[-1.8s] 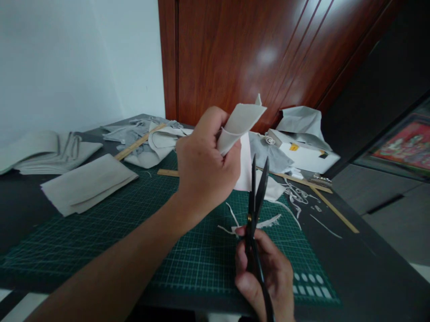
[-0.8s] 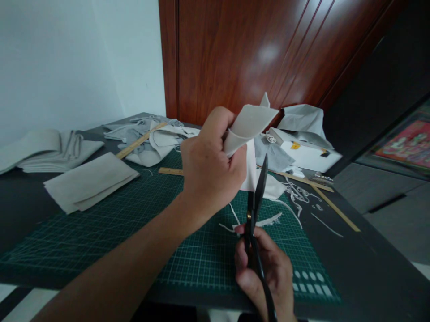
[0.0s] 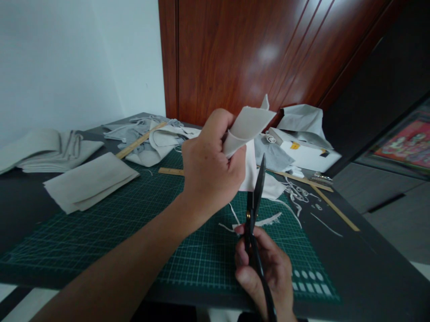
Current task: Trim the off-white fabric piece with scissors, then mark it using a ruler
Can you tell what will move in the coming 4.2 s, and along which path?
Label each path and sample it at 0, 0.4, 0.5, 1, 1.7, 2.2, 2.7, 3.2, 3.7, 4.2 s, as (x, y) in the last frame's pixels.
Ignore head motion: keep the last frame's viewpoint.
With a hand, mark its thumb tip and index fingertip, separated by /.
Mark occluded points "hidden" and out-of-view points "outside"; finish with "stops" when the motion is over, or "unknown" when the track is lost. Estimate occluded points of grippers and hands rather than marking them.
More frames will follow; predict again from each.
right hand: (235, 271)/(237, 230) (235, 274)/(236, 232) (235, 274)/(236, 232) (235, 276)/(236, 234) (234, 272)/(236, 235) (232, 270)/(236, 236) (232, 270)/(236, 239) stops

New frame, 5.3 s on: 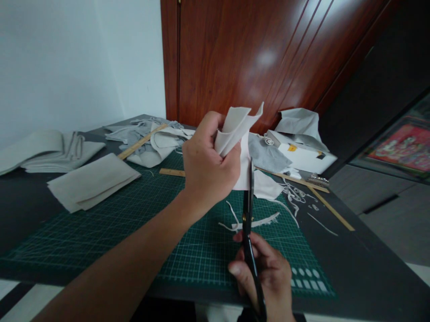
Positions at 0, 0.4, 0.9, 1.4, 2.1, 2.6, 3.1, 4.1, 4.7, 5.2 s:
off-white fabric piece: (239, 140) (238, 139) (239, 140) (246, 154) (244, 152) (248, 156) (247, 158) (221, 141) (244, 159) (249, 162)
black tailor's scissors: (247, 232) (246, 231) (248, 232) (251, 232) (249, 235) (251, 234) (251, 233) (240, 250) (252, 239) (251, 234)
left hand: (237, 136)/(231, 142) (237, 134)/(233, 131) (252, 131)/(234, 122) (252, 144)/(245, 129) (254, 141)/(238, 126) (253, 149)/(244, 134) (251, 152)/(242, 131) (228, 132)/(207, 119) (251, 151)/(237, 136) (246, 160)/(240, 139)
right hand: (225, 262)/(232, 240) (224, 262)/(232, 243) (226, 266)/(234, 241) (238, 285)/(236, 233) (238, 294)/(235, 237) (241, 293)/(236, 237) (240, 288)/(236, 236) (255, 300)/(218, 269) (262, 312)/(229, 251) (245, 292)/(234, 242)

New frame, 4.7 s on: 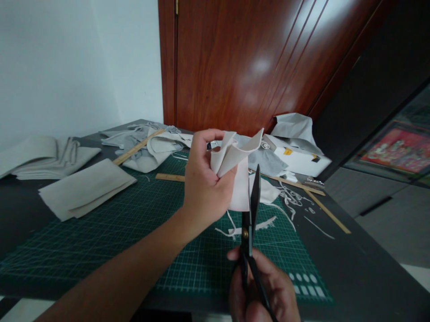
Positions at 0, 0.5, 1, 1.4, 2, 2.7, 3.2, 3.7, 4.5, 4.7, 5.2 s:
left hand: (244, 157)/(230, 143) (240, 166)/(234, 146) (237, 165)/(234, 143) (235, 172)/(237, 144) (242, 169)/(237, 145) (239, 170)/(236, 144) (237, 168)/(235, 145) stops
right hand: (255, 321)/(225, 258) (239, 301)/(229, 249) (241, 305)/(231, 250) (241, 298)/(232, 252) (238, 292)/(230, 253) (236, 289)/(231, 254) (234, 286)/(231, 255) (229, 284)/(230, 257) (227, 287)/(231, 256) (228, 286)/(231, 256) (225, 284)/(229, 256)

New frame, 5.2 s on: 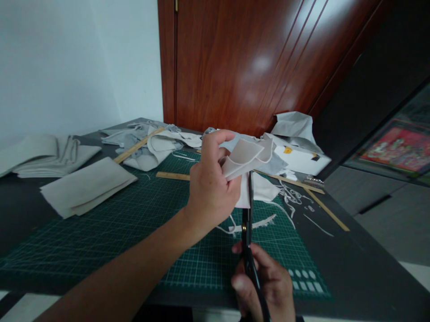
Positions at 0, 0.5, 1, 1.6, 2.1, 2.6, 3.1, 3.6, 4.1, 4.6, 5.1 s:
off-white fabric piece: (244, 165) (241, 167) (242, 170) (247, 175) (250, 176) stops
left hand: (237, 165)/(238, 141) (237, 163)/(231, 142) (239, 167)/(230, 146) (257, 166)/(241, 148) (259, 169)/(239, 146) (258, 172)/(240, 147) (252, 177)/(244, 150) (259, 175)/(247, 150) (263, 176)/(248, 149) (275, 181)/(247, 148) (257, 173)/(243, 147)
right hand: (226, 279)/(230, 253) (224, 274)/(232, 250) (245, 291)/(235, 246) (244, 304)/(231, 248) (242, 302)/(231, 251) (244, 303)/(232, 251) (241, 298)/(233, 251) (237, 294)/(232, 252) (235, 289)/(232, 253) (235, 283)/(231, 255) (231, 293)/(231, 257)

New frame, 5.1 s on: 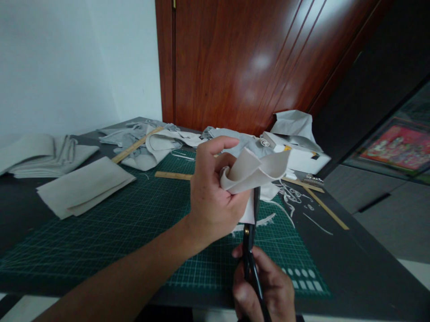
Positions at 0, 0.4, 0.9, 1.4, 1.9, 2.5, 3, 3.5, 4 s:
off-white fabric piece: (250, 178) (250, 178) (251, 178) (250, 179) (249, 178) (237, 175) (240, 177) (237, 178) (242, 182)
left hand: (256, 172)/(242, 146) (271, 176)/(246, 147) (259, 172)/(245, 147) (272, 174)/(245, 146) (261, 172)/(246, 148) (242, 160)/(236, 167) (244, 161)/(237, 173) (241, 163)/(232, 176) (243, 166)/(240, 182)
right hand: (230, 294)/(230, 257) (233, 287)/(230, 258) (234, 285)/(230, 260) (233, 284)/(230, 258) (225, 286)/(232, 257) (233, 272)/(236, 249) (236, 297)/(231, 253) unknown

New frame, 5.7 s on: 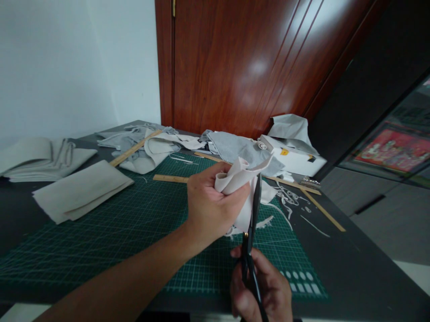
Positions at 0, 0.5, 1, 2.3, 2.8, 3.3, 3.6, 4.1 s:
right hand: (236, 299)/(230, 255) (234, 294)/(231, 254) (232, 288)/(231, 255) (237, 300)/(231, 254) (235, 303)/(230, 255) (233, 300)/(229, 258) (237, 309)/(230, 256) (239, 306)/(231, 258)

